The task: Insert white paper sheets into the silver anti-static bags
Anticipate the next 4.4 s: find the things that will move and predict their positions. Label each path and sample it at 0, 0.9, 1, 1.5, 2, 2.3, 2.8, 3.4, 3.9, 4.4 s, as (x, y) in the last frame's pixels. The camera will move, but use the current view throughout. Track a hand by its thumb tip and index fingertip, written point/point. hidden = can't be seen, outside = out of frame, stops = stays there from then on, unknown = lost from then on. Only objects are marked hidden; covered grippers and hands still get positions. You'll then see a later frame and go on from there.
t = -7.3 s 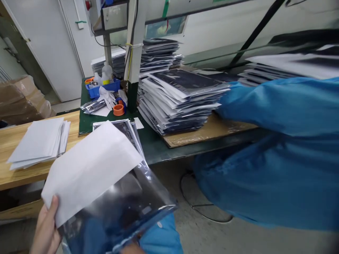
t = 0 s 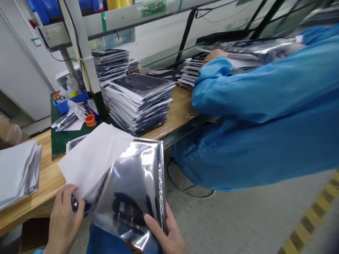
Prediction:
silver anti-static bag: (132, 192) (125, 191) (125, 195) outside outside outside hidden hidden hidden hidden
white paper sheet: (94, 157) (85, 173) (80, 177) (62, 233) (98, 250) outside (103, 253) outside outside outside
left hand: (79, 197)/(78, 188) (85, 242)/(88, 245) (78, 250)/outside outside outside outside outside outside outside (45, 200)/(44, 193)
right hand: (147, 211)/(151, 193) (120, 218)/(133, 199) (115, 227)/(131, 206) (131, 240)/(126, 235) (130, 228)/(130, 229) (141, 252)/outside outside/(139, 247) (130, 252)/outside (125, 243)/(125, 244) (142, 220)/(142, 218)

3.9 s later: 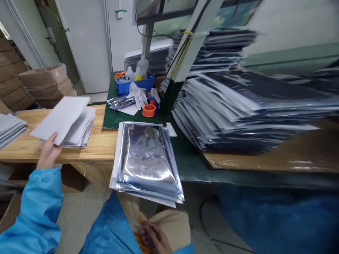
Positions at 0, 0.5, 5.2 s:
white paper sheet: (62, 119) (73, 120) (73, 120)
left hand: (56, 134)/(61, 131) (102, 151)/(100, 145) (126, 173)/(126, 169)
right hand: (147, 225)/(142, 225) (184, 224)/(179, 221) unknown

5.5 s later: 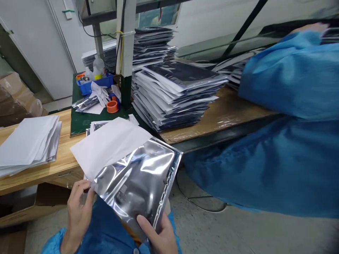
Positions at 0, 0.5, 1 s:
silver anti-static bag: (140, 183) (134, 181) (124, 187)
white paper sheet: (109, 145) (99, 150) (93, 151)
left hand: (91, 187)/(93, 187) (88, 197)/(92, 197) (66, 197)/(71, 201)
right hand: (139, 214)/(142, 201) (129, 211)/(133, 204) (118, 223)/(126, 217)

